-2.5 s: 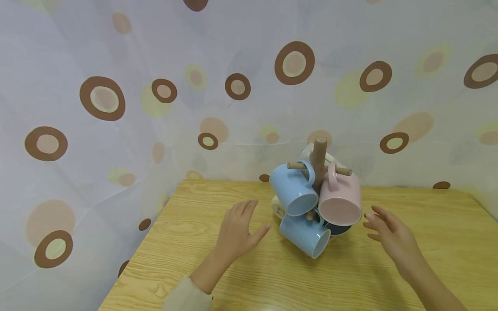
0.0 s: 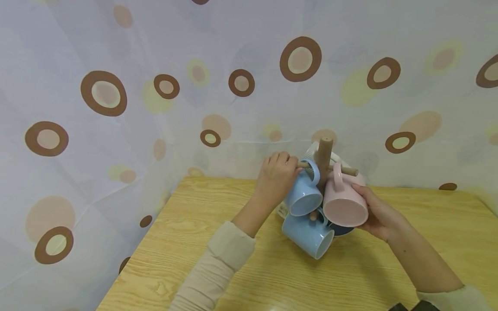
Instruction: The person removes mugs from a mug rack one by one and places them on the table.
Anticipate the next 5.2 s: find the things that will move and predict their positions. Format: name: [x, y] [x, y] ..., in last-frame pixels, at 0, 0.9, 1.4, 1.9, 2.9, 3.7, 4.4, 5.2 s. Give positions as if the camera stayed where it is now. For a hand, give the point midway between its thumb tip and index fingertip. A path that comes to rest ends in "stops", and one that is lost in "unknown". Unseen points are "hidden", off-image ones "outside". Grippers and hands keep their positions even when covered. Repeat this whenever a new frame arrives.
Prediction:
pink mug: [345, 200] [349, 197] [358, 197] [364, 203] [359, 218] [357, 222] [353, 226] [349, 227]
left hand: [302, 166] [301, 166] [302, 166] [302, 166] [298, 185] [331, 213] [343, 220] [343, 226]
right hand: [352, 185] [355, 186] [367, 187] [372, 199] [368, 211] [364, 215] [361, 218] [357, 222]

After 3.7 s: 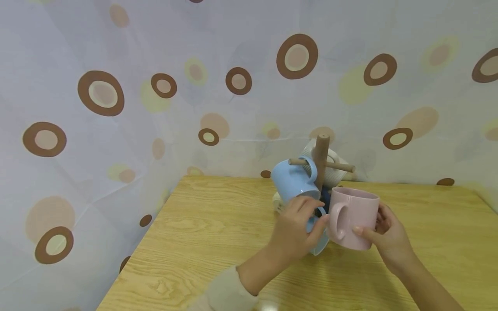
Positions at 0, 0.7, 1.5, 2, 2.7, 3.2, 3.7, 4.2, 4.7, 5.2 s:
pink mug: [354, 219] [350, 222] [346, 223] [343, 226] [329, 235] [314, 239] [301, 243] [276, 242] [254, 237] [247, 225]
left hand: [328, 209] [340, 217] [340, 222] [343, 234] [330, 246] [314, 253] [299, 260] [274, 260] [257, 250] [252, 237]
right hand: [361, 211] [358, 215] [355, 218] [351, 222] [359, 202] [359, 178] [351, 167] stops

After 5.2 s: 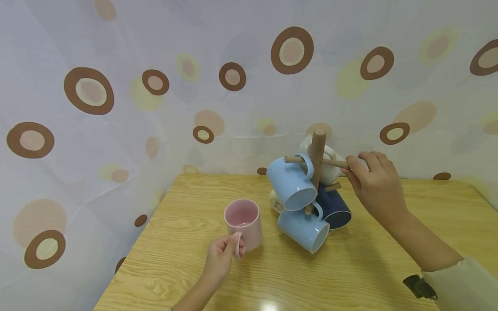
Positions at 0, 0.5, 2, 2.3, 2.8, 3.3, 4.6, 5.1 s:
pink mug: [243, 225] [236, 219] [224, 210] stops
left hand: [248, 237] [241, 231] [230, 218] [229, 216] [229, 214] [230, 216] [226, 219] [228, 214]

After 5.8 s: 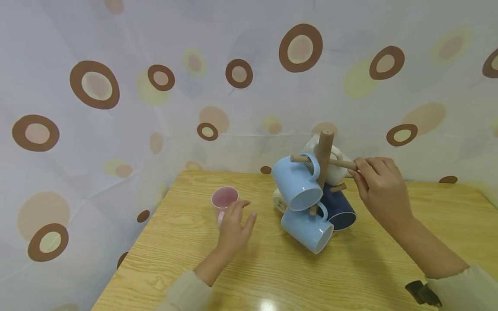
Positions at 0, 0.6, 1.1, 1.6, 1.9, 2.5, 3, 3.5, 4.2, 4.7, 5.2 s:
light blue mug: [296, 183] [296, 183] [296, 183] [297, 184] [297, 184] [297, 184] [293, 183] [288, 182] [281, 183] [280, 191] [288, 202]
left hand: [259, 206] [277, 194] [281, 185] [288, 181] [289, 181] [290, 181] [286, 181] [282, 180] [276, 183] [276, 188] [282, 196]
right hand: [354, 167] [354, 167] [354, 167] [354, 168] [354, 168] [354, 168] [354, 168] [354, 168] [354, 167] [352, 170] [331, 193]

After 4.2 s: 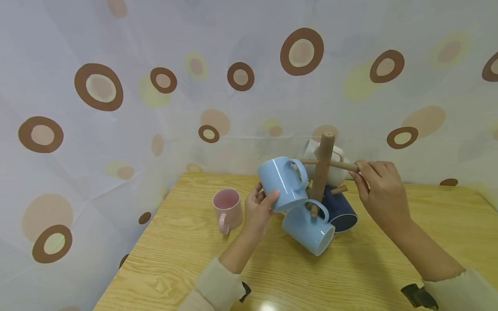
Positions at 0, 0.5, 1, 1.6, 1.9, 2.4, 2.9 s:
light blue mug: [282, 185] [281, 193] [290, 204] [295, 210] [300, 212] [316, 213] [344, 217]
left hand: [277, 184] [277, 189] [283, 197] [290, 202] [293, 203] [289, 194] [291, 172]
right hand: [355, 168] [353, 171] [332, 195] [322, 203] [328, 208] [346, 220] [376, 233]

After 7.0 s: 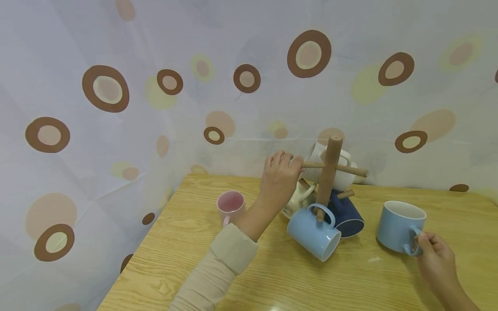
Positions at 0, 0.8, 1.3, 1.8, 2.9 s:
light blue mug: [401, 226] [401, 231] [401, 233] [402, 235] [395, 241]
right hand: [417, 233] [413, 248] [410, 252] [407, 252] [375, 178]

